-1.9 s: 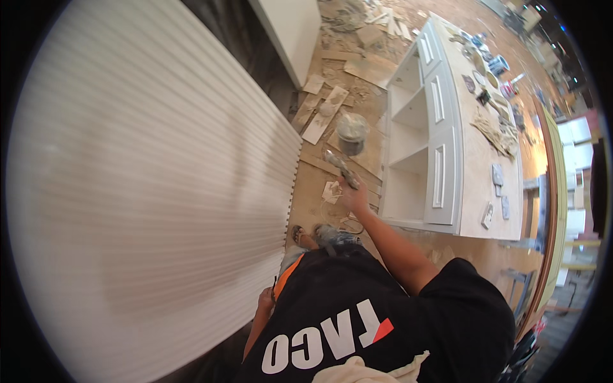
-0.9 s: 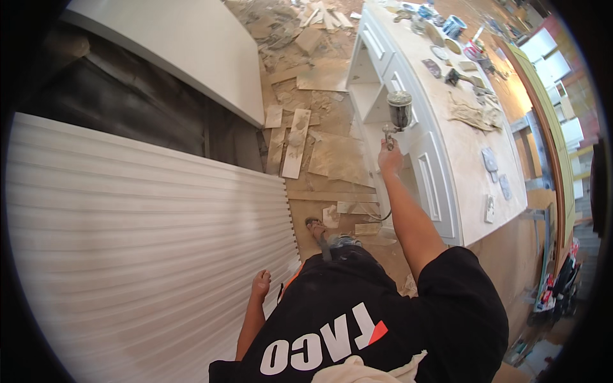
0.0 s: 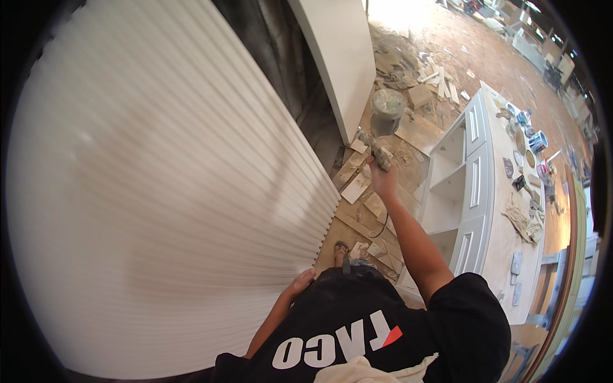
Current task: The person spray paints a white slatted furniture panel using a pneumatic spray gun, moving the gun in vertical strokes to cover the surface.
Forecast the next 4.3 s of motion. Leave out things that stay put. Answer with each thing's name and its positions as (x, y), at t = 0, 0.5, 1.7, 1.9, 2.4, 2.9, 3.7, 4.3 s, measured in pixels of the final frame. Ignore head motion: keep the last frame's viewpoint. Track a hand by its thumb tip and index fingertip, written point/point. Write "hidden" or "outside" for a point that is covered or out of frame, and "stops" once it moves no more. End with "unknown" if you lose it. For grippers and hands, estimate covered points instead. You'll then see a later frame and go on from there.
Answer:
paint spray gun with cup: (377, 146) (357, 236) (354, 241) (357, 239) (365, 226) (363, 222) (369, 279) (430, 142)
thin green air hose: (379, 232) (363, 312) (343, 352) (346, 352) (350, 349) (349, 347) (368, 313) (382, 286)
left hand: (310, 270)/(315, 271) (323, 287)/(330, 284) (347, 289)/(360, 280) (346, 287)/(359, 281) (354, 285)/(363, 274) (355, 281)/(364, 273) (285, 259)/(323, 254) unknown
right hand: (369, 157)/(372, 156) (350, 260)/(351, 254) (340, 285)/(337, 271) (339, 283)/(335, 275) (347, 275)/(342, 265) (342, 270)/(341, 260) unknown

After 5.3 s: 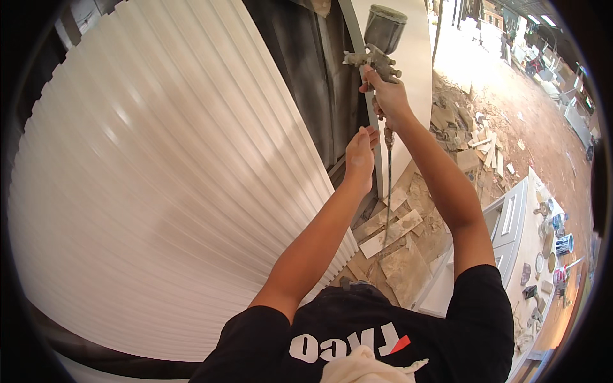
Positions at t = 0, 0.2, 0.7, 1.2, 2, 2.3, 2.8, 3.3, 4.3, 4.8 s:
paint spray gun with cup: (374, 56) (367, 52) (360, 53) (362, 53) (373, 40) (378, 14) outside outside (382, 50) (360, 6)
thin green air hose: (388, 211) (391, 207) (395, 198) (393, 198) (429, 200) (440, 207) (430, 215) (409, 212) (407, 293) (413, 266)
left hand: (362, 128)/(374, 130) (370, 113)/(382, 113) (372, 107)/(379, 105) (374, 109)/(380, 107) (344, 193)/(355, 197) (302, 269)/(303, 273) (289, 300)/(290, 304) (296, 295)/(295, 298) (408, 164)/(423, 169) (392, 129)/(415, 133)
right hand: (366, 66)/(366, 80) (361, 63)/(361, 78) (353, 61)/(356, 75) (356, 63)/(358, 75) (375, 54)/(375, 71) (379, 28)/(384, 51) outside outside (370, 85)/(376, 111) (348, 28)/(363, 59)

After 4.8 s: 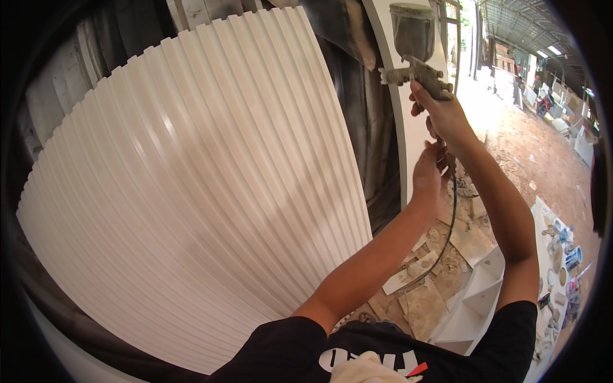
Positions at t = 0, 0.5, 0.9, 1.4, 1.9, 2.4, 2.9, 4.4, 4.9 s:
paint spray gun with cup: (417, 71) (430, 25) (420, 86) (428, 172) (440, 110) (416, 213) (407, 266) (419, 217) (416, 109)
thin green air hose: (450, 230) (431, 213) (437, 235) (455, 302) (423, 252) (419, 301) (405, 314) (438, 297) (444, 265)
left hand: (429, 145)/(443, 148) (344, 274)/(348, 280) (298, 345)/(298, 349) (279, 361)/(280, 363) (279, 370)/(280, 371) (292, 376)/(292, 382) outside (301, 360)/(300, 366) (294, 361)/(294, 367)
right hand: (412, 83)/(415, 101) (411, 19)/(411, 43) (412, 99)/(420, 119) (421, 180)/(430, 197) (415, 99)/(419, 127) (411, 222)/(414, 231) (402, 271)/(405, 279) (417, 228)/(420, 226) (409, 126)/(419, 145)

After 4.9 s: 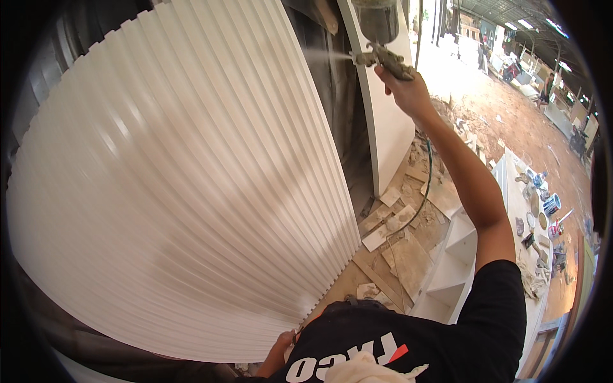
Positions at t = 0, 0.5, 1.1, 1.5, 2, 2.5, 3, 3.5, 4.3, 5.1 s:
paint spray gun with cup: (381, 55) outside (382, 136) (381, 201) (378, 238) (378, 243) (379, 165) (349, 19) (356, 84) (371, 241)
thin green air hose: (426, 191) (408, 171) (411, 241) (396, 268) (380, 283) (380, 292) (405, 251) (394, 219) (372, 265) (355, 340)
left hand: (295, 329)/(296, 336) (295, 333)/(296, 340) (285, 344)/(286, 350) (292, 361)/(298, 366) (314, 366)/(310, 372) (321, 361)/(309, 361) (423, 278)/(416, 263) (355, 295)/(350, 294) (310, 315)/(309, 320) (324, 344)/(317, 348)
right hand: (376, 68)/(386, 86) outside/(361, 12) (376, 148)/(380, 155) (377, 208)/(382, 218) (375, 242)/(379, 246) (374, 247)/(379, 250) (372, 178)/(378, 184) (338, 30)/(359, 58) (346, 96)/(359, 116) (365, 245)/(368, 248)

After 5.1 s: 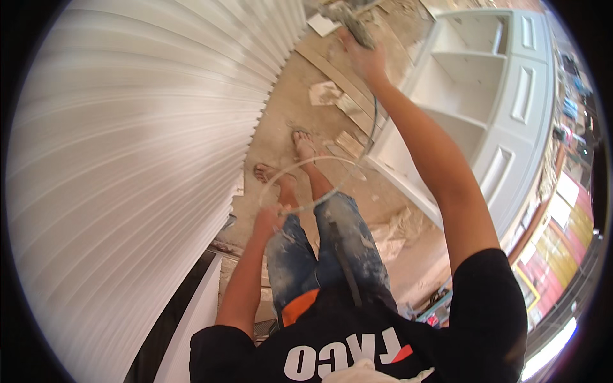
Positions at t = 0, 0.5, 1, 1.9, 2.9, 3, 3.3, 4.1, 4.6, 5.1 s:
paint spray gun with cup: (351, 21) (342, 67) (349, 23) (345, 21) (349, 84) (351, 85) (374, 62) (458, 264) (411, 314) (402, 357)
thin green air hose: (330, 191) (349, 222) (353, 248) (313, 194) (320, 231) (317, 236) (320, 258) (307, 238) (304, 283) (380, 320)
left hand: (288, 208)/(279, 213) (318, 259)/(306, 262) (314, 301)/(304, 305) (279, 232)/(274, 237) (284, 248)/(278, 252) (284, 251)/(278, 255) (283, 283)/(280, 281) (269, 267)/(268, 264) (294, 264)/(292, 258) (400, 313)/(397, 308)
right hand: (339, 29)/(342, 34) (335, 73)/(344, 77) (340, 36)/(350, 42) (336, 32)/(339, 40) (341, 95)/(346, 99) (341, 94)/(348, 98) (364, 72)/(367, 78) (411, 289)/(438, 267) (399, 322)/(408, 315) (395, 360)/(398, 356)

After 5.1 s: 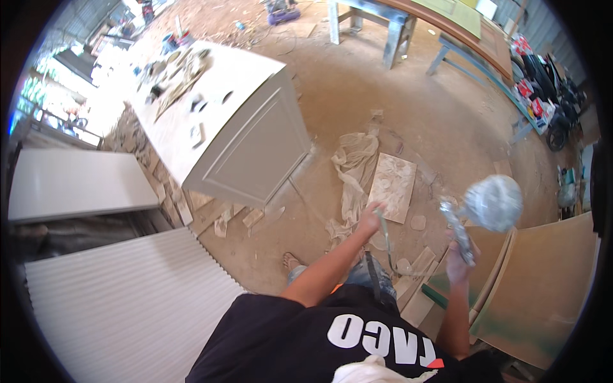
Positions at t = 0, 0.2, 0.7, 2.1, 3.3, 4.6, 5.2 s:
paint spray gun with cup: (460, 220) (527, 244) (541, 254) (189, 300) (55, 262) (49, 258) (104, 248)
thin green air hose: (387, 239) (440, 229) (458, 239) (298, 359) (125, 293) (119, 279) (154, 272)
left hand: (383, 206)/(383, 207) (457, 178)/(463, 192) (482, 219)/(482, 243) outside (171, 365)/(175, 361) (146, 335)/(156, 332) (170, 329)/(181, 328)
right hand: (452, 241)/(456, 228) (515, 259)/(517, 250) (535, 270)/(533, 261) (202, 312)/(203, 309) (60, 268)/(66, 263) (54, 265)/(59, 257) (107, 253)/(113, 247)

